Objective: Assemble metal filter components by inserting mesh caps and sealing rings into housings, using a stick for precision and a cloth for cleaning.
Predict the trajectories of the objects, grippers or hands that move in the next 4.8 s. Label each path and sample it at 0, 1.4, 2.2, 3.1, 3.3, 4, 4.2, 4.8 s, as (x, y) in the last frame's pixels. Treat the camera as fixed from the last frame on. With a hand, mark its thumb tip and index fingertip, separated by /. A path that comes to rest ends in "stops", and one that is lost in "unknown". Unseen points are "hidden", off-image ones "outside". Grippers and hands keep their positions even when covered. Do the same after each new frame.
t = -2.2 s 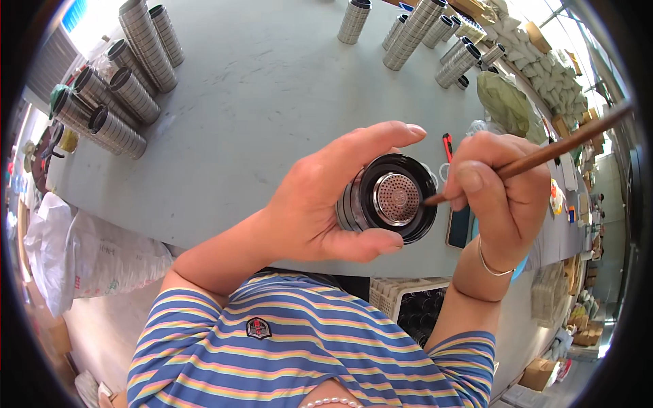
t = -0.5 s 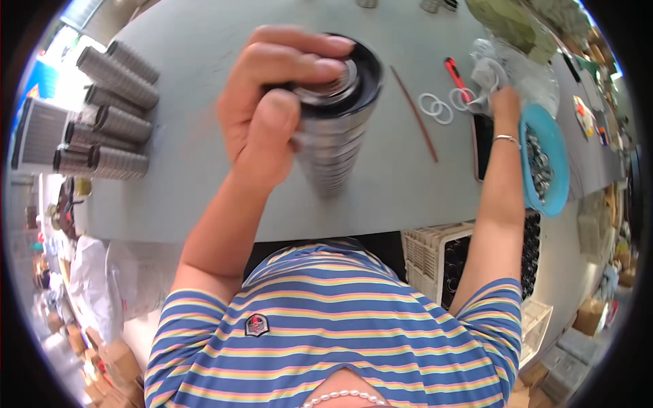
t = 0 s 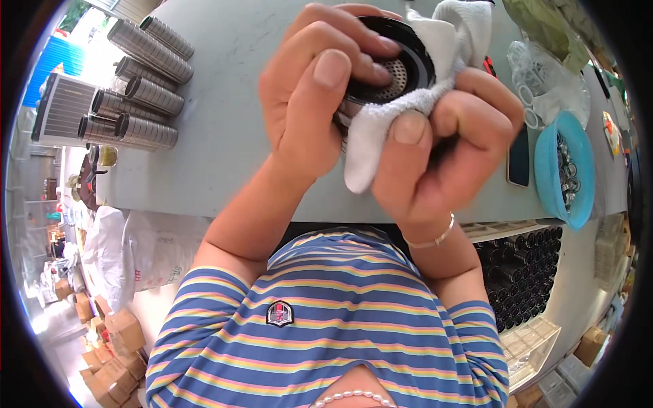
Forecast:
white cleaning cloth: (413, 97) outside (456, 160) stops
stack of steel lids with mesh caps: (367, 102) (375, 136) (370, 148) stops
black and steel lid: (388, 63) (393, 101) (451, 76) (491, 107) (447, 170) (409, 211) (412, 206) (413, 206)
perforated metal mesh cap: hidden hidden (388, 98) (392, 218) (405, 203) hidden hidden hidden
left hand: (317, 56)/(368, 66) (412, 167)/(335, 14) (381, 120)/(394, 51) (384, 247)/(390, 204) (393, 217)/(400, 195) (400, 221)/(414, 199) (396, 215)/(413, 205) (402, 226)/(401, 215)
right hand: (391, 120)/(429, 106) (380, 160)/(396, 41) (434, 85)/(456, 68) (467, 116)/(511, 92) (429, 198)/(461, 140) (452, 196)/(467, 167) (414, 225)/(414, 199) (415, 226)/(412, 209)

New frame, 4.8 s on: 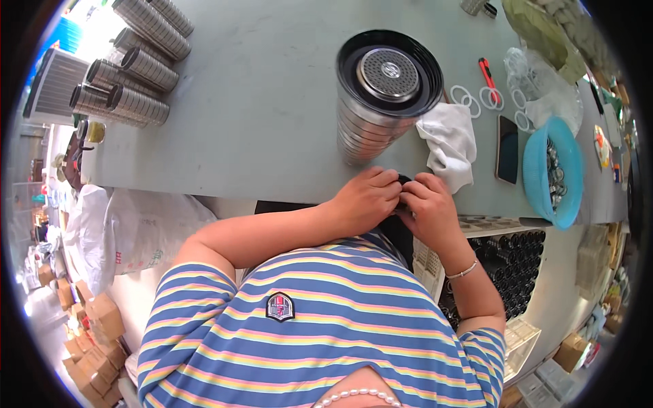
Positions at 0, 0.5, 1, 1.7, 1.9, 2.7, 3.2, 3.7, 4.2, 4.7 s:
white cleaning cloth: (449, 141) (449, 141) (449, 141) (393, 131) (364, 137) (347, 164) (351, 153) (352, 124) (373, 123) (360, 145)
stack of steel lids with mesh caps: (375, 114) (375, 114) (375, 114) (366, 90) (384, 104) (390, 100) (393, 100) (384, 83) (390, 76) (398, 96)
black and steel lid: (402, 194) (514, 199) (452, 78) hidden hidden hidden hidden hidden hidden hidden
perforated metal mesh cap: hidden (436, 220) (444, 71) hidden hidden hidden hidden hidden hidden hidden
left hand: (390, 213)/(390, 201) (396, 245)/(417, 219) outside (532, 83)/(523, 48) (517, 62)/(514, 28) (440, 96)/(459, 55) (457, 52)/(458, 20) (459, 5)/(425, 1) (507, 62)/(451, 54) (537, 114)/(532, 107)
right hand: (402, 213)/(401, 196) (452, 244)/(549, 139) (467, 110)/(493, 33) (424, 98)/(492, 66) (341, 137)/(435, 83) (340, 155)/(380, 123) (341, 145)/(378, 109) (335, 116)/(399, 56) (355, 110)/(397, 38) (351, 131)/(386, 98)

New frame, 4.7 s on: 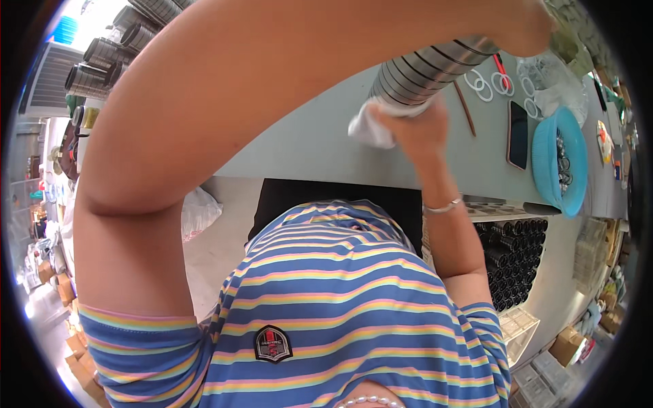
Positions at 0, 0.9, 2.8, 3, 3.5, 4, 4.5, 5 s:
white cleaning cloth: (377, 120) (372, 89) (498, 91) (492, 73) stops
stack of steel lids with mesh caps: (423, 69) (416, 38) (479, 46) (465, 25) (293, 31) (314, 29) (326, 26) (280, 23)
left hand: (565, 96)/(555, 90) (495, 19)/(543, 3) unknown
right hand: (372, 104)/(407, 73) (353, 73)/(391, 42) (490, 74)/(527, 58) (382, 128)/(405, 89) (412, 125)/(437, 79) (469, 149)/(525, 88) outside outside

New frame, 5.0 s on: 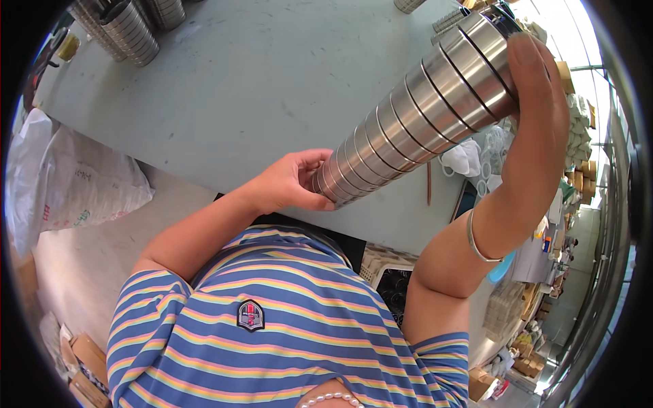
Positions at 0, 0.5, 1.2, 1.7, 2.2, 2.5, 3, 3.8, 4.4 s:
white cleaning cloth: (461, 159) (465, 157) (469, 155) (360, 156) (345, 152) (346, 154) (444, 155) (453, 158) (453, 158)
stack of steel lids with mesh caps: (408, 124) (394, 169) (404, 171) (448, 181) (470, 198) (467, 204) (441, 205) outside outside
left hand: (331, 207)/(348, 166) (343, 124)/(362, 56) (491, 129)/(471, 98) (491, 106)/(473, 81) (497, 128)/(477, 97) (495, 125)/(473, 94) (542, 128)/(515, 95) outside unknown
right hand: (524, 43)/(507, 36) (445, 190)/(460, 72) (470, 163)/(477, 161) (389, 166)/(455, 125) (352, 160)/(414, 118) (369, 142)/(415, 108) (461, 141)/(489, 143) (274, 28)/(288, 9) outside

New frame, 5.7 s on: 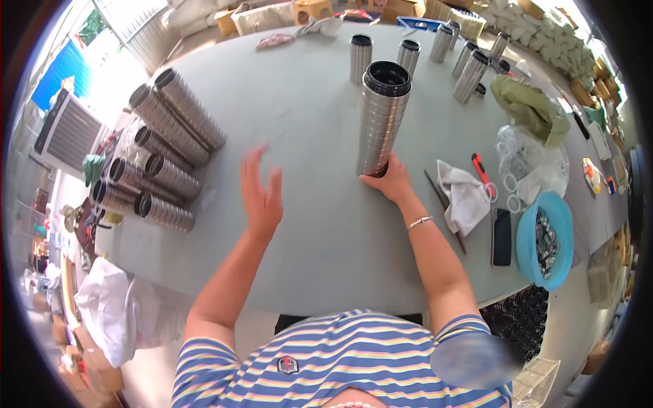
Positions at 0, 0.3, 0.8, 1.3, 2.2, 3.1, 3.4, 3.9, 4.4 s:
white cleaning cloth: (464, 199) (464, 199) (464, 199) (463, 198) (462, 196) (404, 247) (398, 249) (473, 205) (473, 205)
stack of black and steel lids: (381, 122) (372, 191) (411, 292) (392, 344) (424, 299) (411, 246) (409, 240) (440, 262) (429, 255)
black and steel lid: (387, 80) (388, 101) (417, 84) (476, 53) (418, 200) hidden hidden (380, 216) (381, 215)
left hand: (284, 174)/(272, 151) (386, 122)/(400, 104) outside/(450, 35) outside/(510, 63) (517, 232)/(496, 193) (481, 201)/(483, 178) (479, 205)/(490, 183) (480, 197)/(462, 190) (472, 198)/(457, 194)
right hand: (362, 177)/(377, 156) (356, 231)/(366, 202) (416, 343)/(403, 280) (412, 348)/(386, 278) (479, 201)/(481, 200) (372, 248)/(417, 201) (382, 263)/(378, 217) (530, 187)/(533, 187) (521, 209)/(527, 204)

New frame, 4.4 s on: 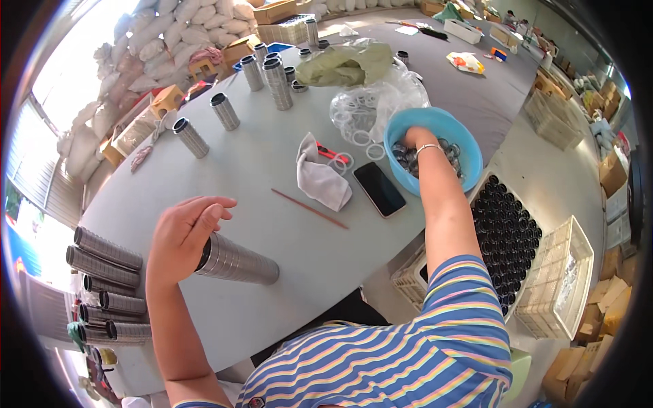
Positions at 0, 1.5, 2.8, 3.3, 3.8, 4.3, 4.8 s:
stack of black and steel lids: (237, 261) (240, 246) stops
black and steel lid: (205, 254) (230, 186) (224, 208) (249, 139) (307, 214) (249, 272) (249, 272)
small metal cap: hidden hidden (275, 309) (276, 307) (276, 303) (274, 271) hidden
left hand: (216, 207)/(225, 207) (268, 302)/(294, 302) (256, 310)/(280, 299) (259, 309)/(281, 297) (260, 306)/(280, 296) (262, 305)/(285, 295) (265, 308)/(286, 299)
right hand: (396, 147)/(401, 138) (287, 318)/(277, 307) (206, 255)/(206, 241) (244, 158)/(233, 147) (291, 213)/(304, 205) (285, 285)/(271, 273) (220, 255)/(209, 238)

